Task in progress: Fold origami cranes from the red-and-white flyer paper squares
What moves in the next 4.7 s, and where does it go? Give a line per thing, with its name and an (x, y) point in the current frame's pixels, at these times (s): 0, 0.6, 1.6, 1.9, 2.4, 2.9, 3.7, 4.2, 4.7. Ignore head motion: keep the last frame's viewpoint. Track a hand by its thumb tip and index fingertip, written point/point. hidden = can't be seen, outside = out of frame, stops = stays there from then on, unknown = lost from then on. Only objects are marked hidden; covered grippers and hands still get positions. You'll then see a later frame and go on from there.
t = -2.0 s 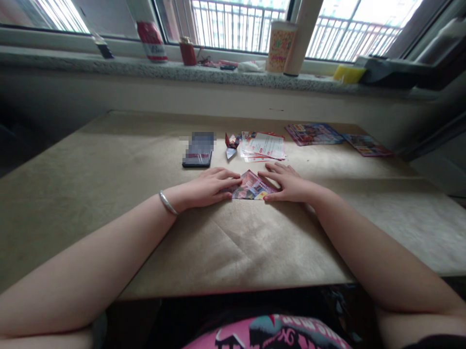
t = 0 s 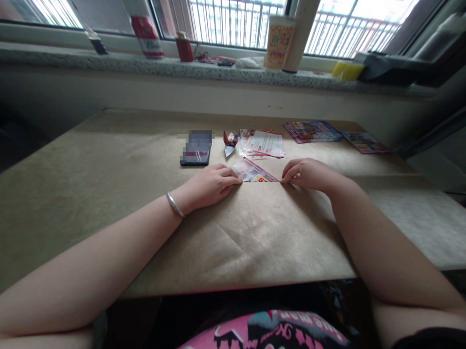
red-and-white flyer paper square: (253, 173) (248, 171) (243, 173) (243, 173) (242, 173) (248, 172) stops
left hand: (234, 185)/(243, 184) (238, 188)/(248, 182) (213, 181)/(217, 187) (202, 178)/(210, 187) (199, 177)/(204, 184) (239, 184)/(243, 177) (237, 179)/(237, 180) (244, 175)/(240, 179) (248, 178)/(244, 182)
right hand: (290, 181)/(282, 185) (260, 184)/(251, 186) (261, 184)/(254, 187) (262, 185)/(254, 187) (263, 184)/(255, 186) (259, 182)/(256, 184) (253, 180)/(251, 182) (253, 178)/(252, 178) (254, 181)/(252, 182)

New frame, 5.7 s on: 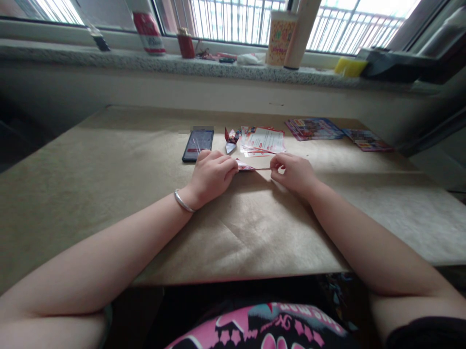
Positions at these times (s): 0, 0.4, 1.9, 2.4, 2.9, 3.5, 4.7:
red-and-white flyer paper square: (247, 167) (247, 166) (248, 169) (249, 166) (252, 166) (258, 163) (243, 182)
left hand: (237, 168)/(233, 172) (237, 169)/(233, 174) (245, 175)/(240, 176) (235, 170)/(230, 172) (228, 167)/(223, 170) (222, 162)/(217, 164) (236, 183)/(239, 172)
right hand: (274, 172)/(273, 170) (278, 171)/(276, 169) (257, 177)/(255, 179) (269, 174)/(267, 174) (273, 174)/(273, 175) (279, 170)/(278, 171) (263, 178)/(261, 180)

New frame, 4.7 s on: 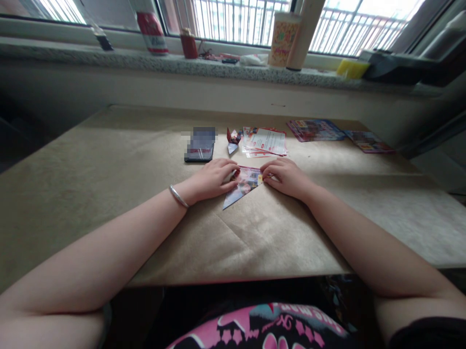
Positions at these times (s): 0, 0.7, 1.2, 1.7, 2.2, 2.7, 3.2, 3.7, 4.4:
red-and-white flyer paper square: (245, 182) (246, 182) (247, 183) (255, 187) (257, 190) (259, 191) (260, 190) (250, 181) (249, 180)
left hand: (238, 184)/(241, 173) (240, 183)/(249, 169) (240, 189)/(246, 156) (241, 181)/(249, 188) (243, 196)/(254, 188) (246, 205)/(260, 194) (245, 209)/(260, 191) (248, 199)/(250, 178) (239, 212)/(253, 181)
right hand: (265, 179)/(263, 180) (264, 179)/(257, 166) (265, 179)/(253, 164) (267, 172)/(266, 185) (266, 184)/(264, 184) (262, 188)/(260, 188) (268, 177)/(267, 170) (260, 195)/(252, 187) (260, 192)/(258, 192)

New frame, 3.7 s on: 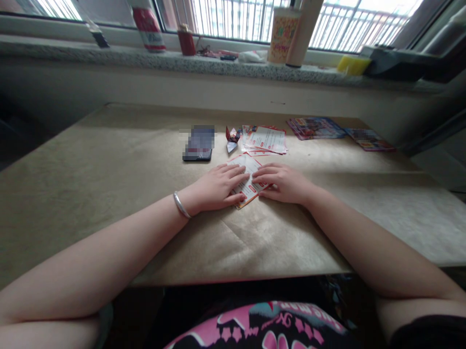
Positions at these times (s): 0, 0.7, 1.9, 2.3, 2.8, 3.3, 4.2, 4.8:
left hand: (247, 198)/(249, 177) (239, 211)/(252, 180) (238, 178)/(241, 166) (238, 176)/(242, 159) (241, 180)/(249, 172) (240, 181)/(252, 171) (241, 184)/(252, 174) (243, 183)/(250, 172)
right hand: (259, 193)/(252, 186) (260, 191)/(257, 191) (271, 185)/(272, 188) (262, 178)/(261, 170) (261, 176)/(256, 173) (261, 174)/(259, 170) (260, 187)/(255, 177) (259, 181)/(256, 176)

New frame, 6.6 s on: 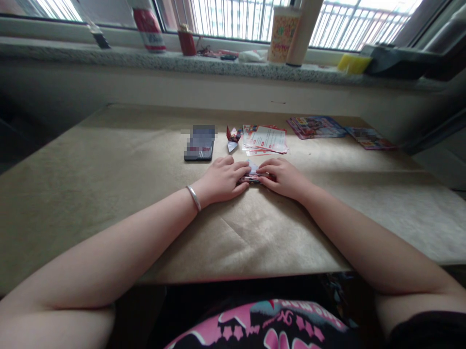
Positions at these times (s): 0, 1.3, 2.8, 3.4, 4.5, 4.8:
right hand: (257, 179)/(254, 176) (255, 185)/(251, 174) (254, 181)/(249, 166) stops

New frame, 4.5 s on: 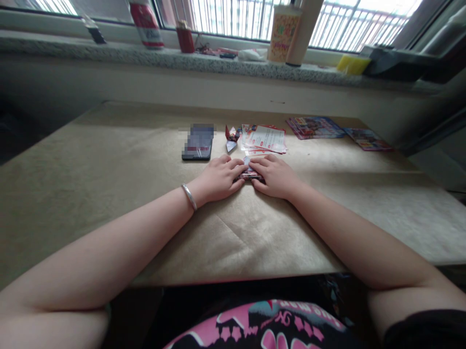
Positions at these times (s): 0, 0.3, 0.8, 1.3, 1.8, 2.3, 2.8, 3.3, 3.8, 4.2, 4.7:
right hand: (252, 181)/(247, 166) (251, 181)/(247, 164) (251, 180)/(247, 165) (249, 169)/(245, 163) (249, 169)/(246, 164) (250, 168)/(246, 164) (250, 169)/(246, 164) (250, 169)/(246, 163) (251, 169)/(246, 164) (248, 173)/(246, 163) (245, 180)/(247, 163)

